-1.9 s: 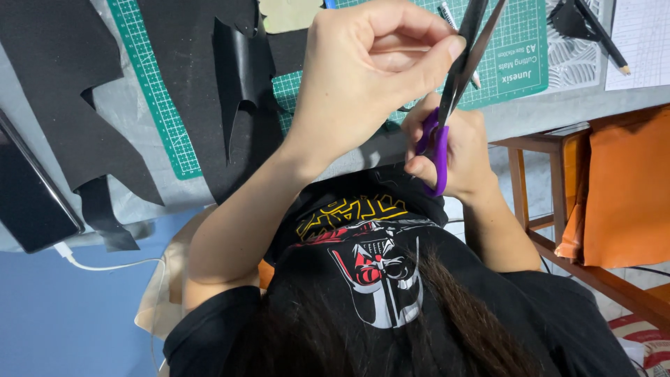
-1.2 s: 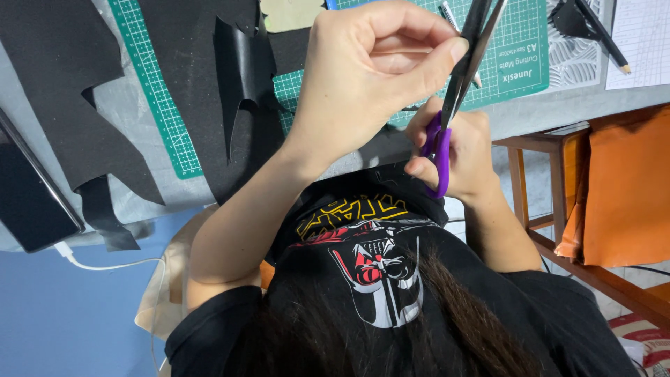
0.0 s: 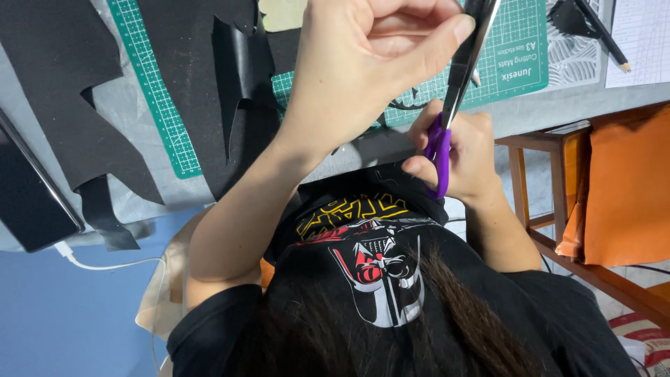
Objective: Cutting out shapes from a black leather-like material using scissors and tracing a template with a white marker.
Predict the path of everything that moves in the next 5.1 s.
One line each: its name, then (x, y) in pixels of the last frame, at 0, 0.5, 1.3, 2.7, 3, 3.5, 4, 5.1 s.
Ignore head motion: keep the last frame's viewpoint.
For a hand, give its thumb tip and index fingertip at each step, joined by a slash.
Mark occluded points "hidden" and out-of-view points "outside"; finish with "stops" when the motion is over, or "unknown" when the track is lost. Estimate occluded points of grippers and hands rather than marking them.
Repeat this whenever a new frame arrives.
purple-handled scissors: (451, 105) (449, 105) (451, 105) (452, 137) (503, 144) (515, 57) (522, 73) (522, 73)
small black leather cutout: (465, 42) (461, 47) (464, 47) (440, 73) (424, 67) (429, 72) hidden hidden
curled glossy black leather scrap: (243, 79) (243, 79) (243, 79) (243, 79) (243, 79) (243, 79) (243, 79) (269, 106)
left hand: (457, 44)/(455, 13) (460, 31)/(460, 0) (463, 33)/outside (437, 60)/(439, 53) (426, 53)/(425, 49) (433, 51)/(431, 46) (433, 33)/outside (349, 169)/(344, 150)
right hand: (396, 163)/(421, 149) (395, 162)/(421, 150) (396, 160)/(424, 148) (430, 172)/(431, 188) (502, 200)/(479, 168) (544, 94)/(547, 50) (468, 6)/outside (466, 240)/(484, 231)

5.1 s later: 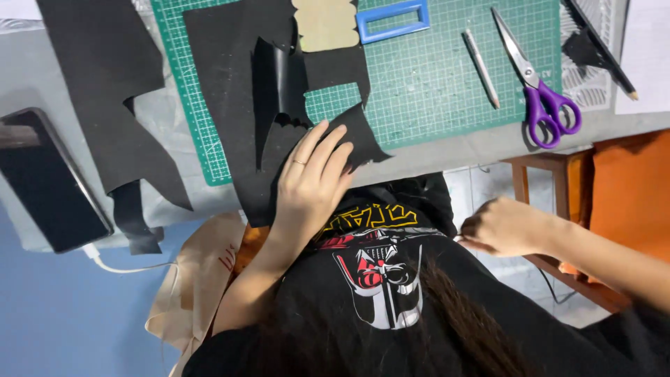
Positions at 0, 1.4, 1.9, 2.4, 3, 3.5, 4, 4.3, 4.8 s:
white marker pen: (482, 68) (482, 68) (492, 67) outside (437, 45) (437, 42) stops
blue rectangular plastic frame: (393, 20) (393, 20) (393, 20) outside outside stops
beige scalloped template: (326, 23) (326, 23) (326, 23) (326, 23) (368, 72) (373, 69) stops
notched matte black leather sheet: (230, 94) (230, 94) (283, 136) (297, 139) (296, 132) stops
left hand: (353, 164)/(348, 145) (103, 10)/(85, 14) (303, 137)/(285, 94) (315, 149)/(298, 106) (389, 143)/(379, 92) (388, 141)/(380, 83) (388, 140)/(377, 86) (393, 136)/(380, 80) (377, 117)/(382, 76)
right hand: (464, 241)/(482, 232) (477, 91)/(488, 89) (504, 75)/(514, 56) outside (393, 53)/(403, 42) stops

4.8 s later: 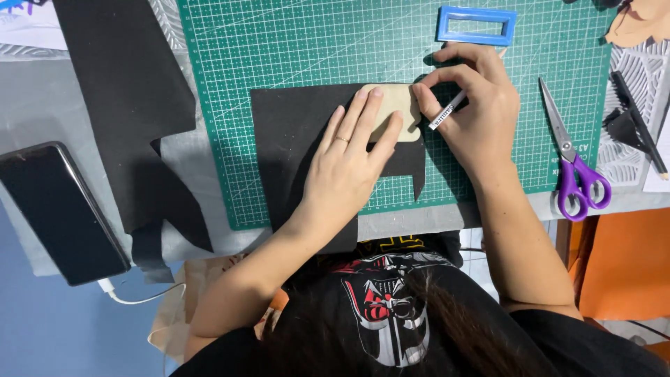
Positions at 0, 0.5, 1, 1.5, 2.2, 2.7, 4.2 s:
white marker pen: (461, 95) (463, 98) (462, 105) (471, 111) (486, 72) (473, 89) (474, 84)
left hand: (391, 153)/(400, 115) (380, 141)/(395, 108) (380, 143)/(397, 108) (387, 121)/(402, 102) (397, 131)/(416, 99) (392, 130)/(415, 105) (389, 132)/(415, 108)
right hand: (415, 88)/(427, 84) (422, 92)/(424, 81) (424, 95)/(423, 83) (444, 86)/(439, 61) (466, 68)/(486, 61) (446, 77)/(476, 80) (451, 68)/(478, 74)

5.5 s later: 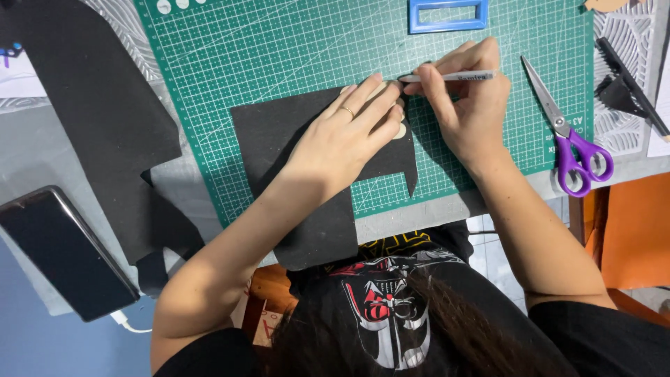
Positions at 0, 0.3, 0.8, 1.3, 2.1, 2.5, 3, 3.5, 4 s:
white marker pen: (446, 76) (444, 77) (446, 77) (453, 89) (451, 93) (449, 99) (446, 92) (448, 98) (448, 103)
right hand: (419, 65)/(447, 68) (417, 66)/(445, 70) (416, 67)/(444, 71) (425, 79)/(455, 81) (425, 80)/(453, 88) (420, 86)/(446, 93) (416, 82)/(444, 87) (421, 86)/(448, 92) (423, 89)/(450, 95)

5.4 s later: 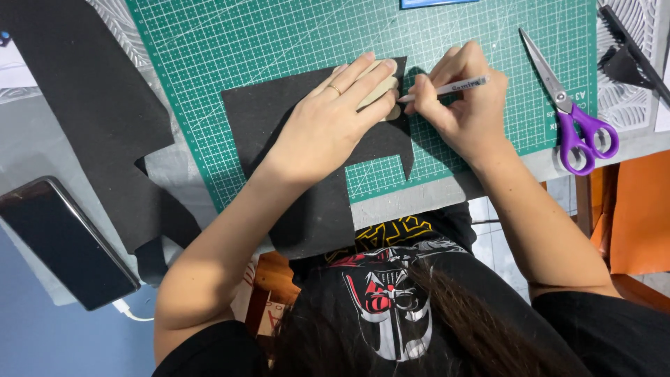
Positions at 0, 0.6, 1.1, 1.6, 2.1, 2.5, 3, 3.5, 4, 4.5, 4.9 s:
white marker pen: (444, 89) (450, 79) (441, 95) (445, 98) (440, 106) (444, 96) (444, 101) (439, 109) (428, 116) (428, 117) (415, 121)
left hand: (378, 117)/(392, 90) (372, 121)/(389, 101) (360, 124)/(389, 104) (359, 121)/(387, 104) (361, 119)/(388, 102) (360, 119)/(387, 102) (363, 116)/(388, 100) (362, 115)/(386, 102) (363, 117)/(385, 105) (368, 120)/(384, 108) (363, 118)/(382, 108)
right hand: (413, 77)/(441, 83) (427, 76)/(460, 69) (410, 85)/(442, 87) (418, 85)/(446, 90) (411, 98)/(440, 98) (415, 85)/(444, 88) (417, 88)/(444, 92) (410, 97)/(440, 102) (399, 108)/(429, 109) (395, 111)/(423, 115) (387, 114)/(414, 119)

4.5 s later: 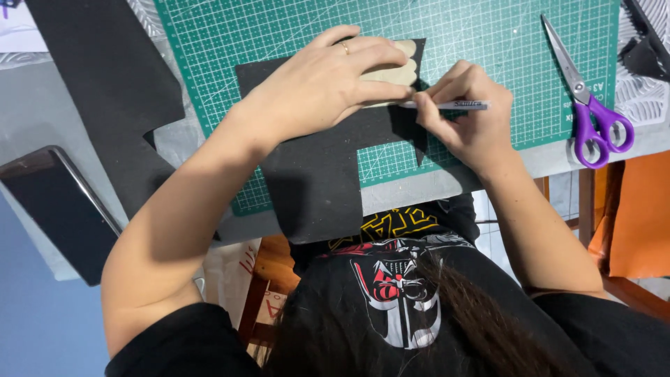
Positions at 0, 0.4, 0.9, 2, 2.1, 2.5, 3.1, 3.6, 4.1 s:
white marker pen: (446, 105) (433, 108) (431, 109) (422, 113) (495, 67) outside (393, 65) (392, 66) (388, 68)
left hand: (386, 103)/(402, 92) (379, 102)/(400, 92) (381, 104)/(397, 94) (379, 103)/(393, 93) (382, 100)/(404, 93) (382, 97)/(395, 89) (447, 139)/(414, 88) (450, 146)/(421, 87) (454, 150)/(425, 87)
right hand: (412, 97)/(442, 102) (403, 100)/(433, 105) (401, 100)/(426, 105) (400, 101)/(424, 98) (469, 53)/(496, 50) (515, 2)/outside (371, 73)/(387, 54) (367, 76)/(386, 57) (362, 79)/(383, 56)

